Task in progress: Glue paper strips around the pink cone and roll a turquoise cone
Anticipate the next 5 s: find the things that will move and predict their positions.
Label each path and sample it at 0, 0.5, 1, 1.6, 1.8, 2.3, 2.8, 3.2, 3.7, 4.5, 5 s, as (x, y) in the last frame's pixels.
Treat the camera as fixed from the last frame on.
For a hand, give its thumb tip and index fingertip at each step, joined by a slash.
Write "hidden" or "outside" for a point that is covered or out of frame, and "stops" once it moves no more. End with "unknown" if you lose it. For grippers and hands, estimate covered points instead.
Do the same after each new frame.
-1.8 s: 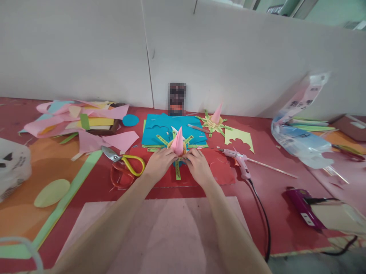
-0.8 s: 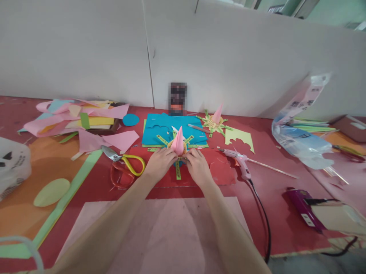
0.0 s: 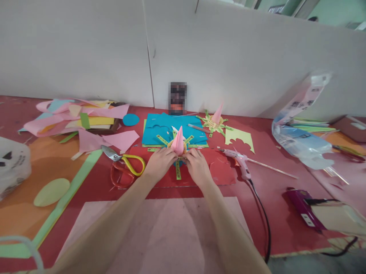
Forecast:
pink paper cone hat with yellow band and radiating strips: (178, 150) (178, 150) (179, 150) (178, 150) (178, 150) (178, 150) (178, 150) (178, 150) (178, 148) (178, 147) (175, 138)
left hand: (177, 158)/(176, 159) (177, 158)/(176, 159) (177, 158)/(175, 159) (178, 159)/(177, 159) (177, 159)/(177, 160) (177, 159)/(176, 160) (177, 159)/(177, 160) (177, 159)/(177, 160) (178, 159)/(177, 158) (180, 133)/(178, 130) (167, 115)/(165, 117)
right hand: (184, 158)/(181, 159) (184, 159)/(182, 159) (184, 159)/(182, 159) (184, 159)/(181, 159) (184, 159)/(182, 159) (185, 159)/(183, 159) (185, 159)/(183, 159) (186, 159)/(183, 160) (189, 157)/(187, 153) (198, 152)/(196, 151) (199, 147)/(191, 154)

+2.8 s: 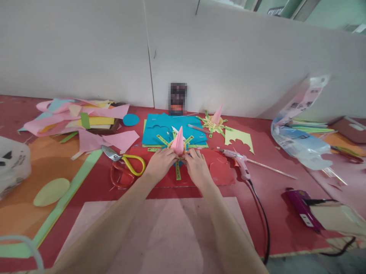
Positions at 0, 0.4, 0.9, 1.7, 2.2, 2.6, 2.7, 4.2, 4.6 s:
pink paper cone hat with yellow band and radiating strips: (178, 150) (178, 150) (178, 148) (178, 147) (175, 138) (177, 143) (177, 142) (174, 141) (175, 144)
left hand: (177, 159)/(176, 160) (177, 159)/(177, 160) (178, 159)/(177, 158) (180, 133)/(178, 130) (167, 116)/(166, 117) (177, 122)/(174, 123) (177, 122)/(174, 122) (176, 124)/(175, 125) (179, 127)/(177, 127)
right hand: (185, 159)/(183, 159) (186, 159)/(183, 160) (189, 157)/(187, 154) (198, 152)/(195, 152) (199, 148)/(191, 155) (193, 153)/(190, 155) (193, 153)/(190, 155) (199, 158)/(186, 153) (193, 156)/(186, 153)

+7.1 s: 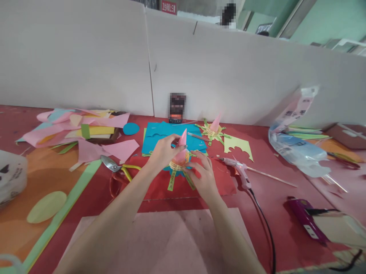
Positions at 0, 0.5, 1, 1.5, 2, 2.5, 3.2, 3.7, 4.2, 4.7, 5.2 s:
left hand: (186, 145)/(184, 142) (185, 151)/(184, 145) stops

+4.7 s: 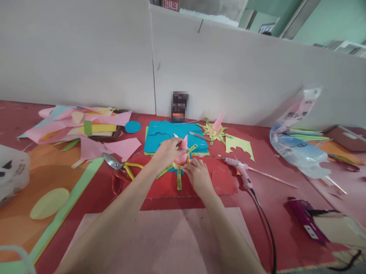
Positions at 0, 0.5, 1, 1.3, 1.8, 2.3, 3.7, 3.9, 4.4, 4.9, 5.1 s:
pink paper cone hat with yellow band and radiating strips: (181, 158) (180, 157) (176, 156) (175, 153) (177, 154) (177, 155) (177, 155) (177, 155) (177, 154) (178, 152) (179, 150)
left hand: (186, 150)/(186, 147) (186, 148)/(185, 146) (181, 148)/(183, 143) (180, 146)/(182, 141) (180, 150)/(181, 141) (180, 149)/(181, 142) (179, 150)/(181, 142) (180, 149)/(181, 142) (178, 150)/(181, 143) (180, 148)/(181, 141) (180, 144)/(181, 135)
right hand: (185, 168)/(184, 169) (186, 166)/(186, 161) (198, 160)/(197, 162) (199, 160)/(198, 161) (193, 163)/(190, 163) (180, 170)/(175, 167) (179, 171)/(174, 167) (179, 172)/(174, 170) (180, 171)/(174, 166) (193, 163)/(188, 161) (199, 160)/(194, 161)

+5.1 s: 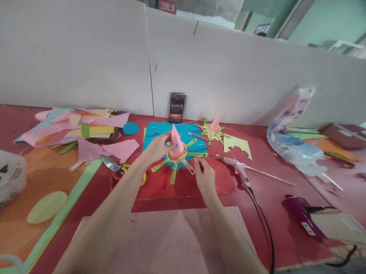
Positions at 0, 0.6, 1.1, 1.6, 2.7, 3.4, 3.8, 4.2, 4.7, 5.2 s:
pink paper cone hat with yellow band and radiating strips: (177, 150) (180, 150) (180, 150) (179, 149) (176, 144) (186, 148) stops
left hand: (178, 145)/(178, 135) (180, 145)/(182, 134) (181, 144)/(183, 133) (182, 145)/(183, 136) (177, 138)/(175, 127) (182, 142)/(179, 141) (186, 152)/(184, 154) (182, 152)/(183, 156) (183, 149)/(182, 154) (185, 152)/(184, 155)
right hand: (196, 160)/(192, 161) (189, 162)/(188, 168) (187, 164)/(186, 169) (186, 163)/(186, 169) (195, 159)/(191, 156) stops

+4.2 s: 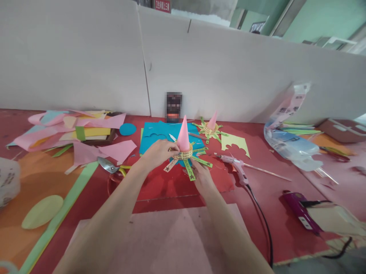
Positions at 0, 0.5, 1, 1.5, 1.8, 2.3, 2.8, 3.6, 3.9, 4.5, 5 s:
left hand: (179, 152)/(180, 156) (180, 148)/(179, 154) (181, 152)/(181, 155) (181, 150)/(181, 152) (178, 146)/(179, 148) (178, 147)/(179, 148) (179, 147)/(180, 149) (180, 148)/(182, 148) (178, 149)/(183, 148) (180, 143)/(184, 144) (182, 145)/(183, 147)
right hand: (192, 159)/(189, 158) (192, 159)/(190, 158) (192, 159)/(189, 158) (193, 159)/(190, 158) (196, 159)/(195, 157) (198, 158)/(197, 160) (192, 158)/(188, 157) (192, 158)/(190, 158) (192, 157)/(189, 157) (194, 158)/(193, 158) (194, 159)/(194, 157)

